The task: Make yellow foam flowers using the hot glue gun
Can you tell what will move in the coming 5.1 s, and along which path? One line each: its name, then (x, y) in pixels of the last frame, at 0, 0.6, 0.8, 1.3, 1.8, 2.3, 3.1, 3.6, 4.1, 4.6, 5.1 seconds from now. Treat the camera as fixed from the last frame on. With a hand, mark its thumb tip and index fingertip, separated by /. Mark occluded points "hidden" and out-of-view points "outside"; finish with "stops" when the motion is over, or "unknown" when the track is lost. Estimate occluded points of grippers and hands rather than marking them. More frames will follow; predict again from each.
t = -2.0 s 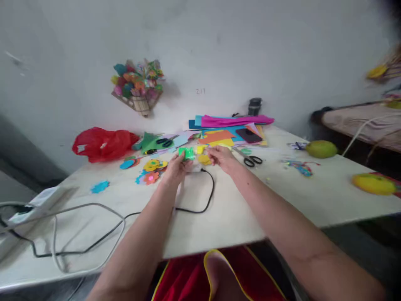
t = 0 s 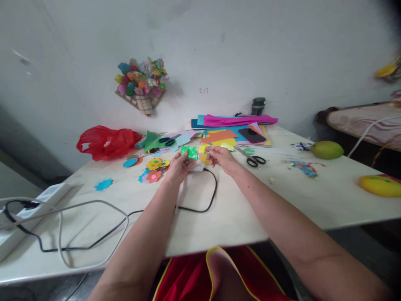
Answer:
right hand: (208, 151)/(206, 151) (206, 151)/(209, 154) (205, 153)/(207, 155) (201, 158)/(203, 157) (202, 155)/(200, 152) (203, 156)/(202, 152) (204, 158)/(202, 157) (206, 156)/(206, 155) (210, 152)/(209, 150) (209, 149)/(211, 152) (211, 148)/(210, 150)

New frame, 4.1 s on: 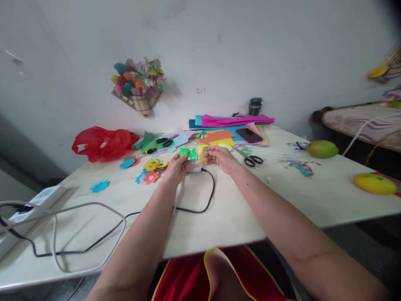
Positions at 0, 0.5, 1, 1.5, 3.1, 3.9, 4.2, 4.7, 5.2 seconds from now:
small green plastic packet: (189, 154) (189, 154) (189, 153) (189, 153) (218, 159) stops
left hand: (189, 153)/(186, 152) (188, 153)/(185, 152) (189, 152)/(186, 152) (189, 153)/(186, 152) (180, 153)/(179, 154) (187, 156)/(187, 156) stops

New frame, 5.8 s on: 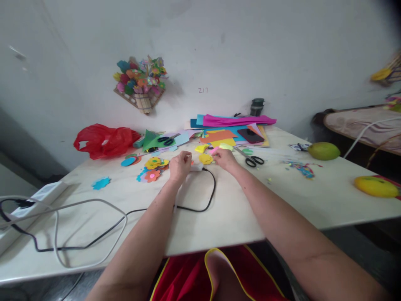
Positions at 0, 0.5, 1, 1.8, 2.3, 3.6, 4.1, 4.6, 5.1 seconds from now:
right hand: (213, 156)/(211, 157) (210, 152)/(216, 160) (218, 152)/(214, 152) (221, 149)/(217, 151) (217, 148)/(219, 154) (214, 151)/(216, 158) (213, 153)/(213, 160) (212, 152)/(215, 160) (214, 151)/(215, 157)

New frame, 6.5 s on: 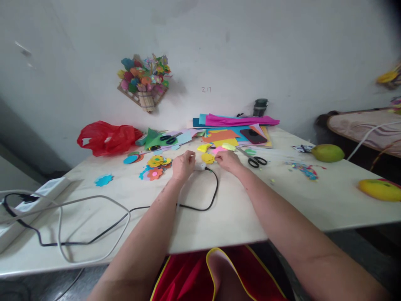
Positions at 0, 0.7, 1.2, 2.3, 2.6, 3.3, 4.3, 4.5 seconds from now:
yellow foam flower: (208, 158) (207, 157) (207, 158) (180, 146) (176, 145) (187, 154) (192, 158) (192, 157)
white hot glue gun: (199, 166) (199, 166) (199, 166) (199, 166) (185, 167) (204, 145) (210, 149) (210, 150)
left hand: (193, 157)/(193, 155) (191, 155)/(191, 155) (192, 157)/(193, 156) (179, 144)/(179, 149) (174, 146)/(173, 148) (186, 155)/(183, 155) (191, 159)/(187, 160) (191, 159)/(187, 160)
right hand: (217, 158)/(215, 160) (211, 160)/(207, 154) (211, 157)/(211, 161) (194, 163)/(193, 157) (198, 169)/(190, 161) (204, 153)/(206, 151) (205, 159)/(209, 159) (205, 159)/(209, 160)

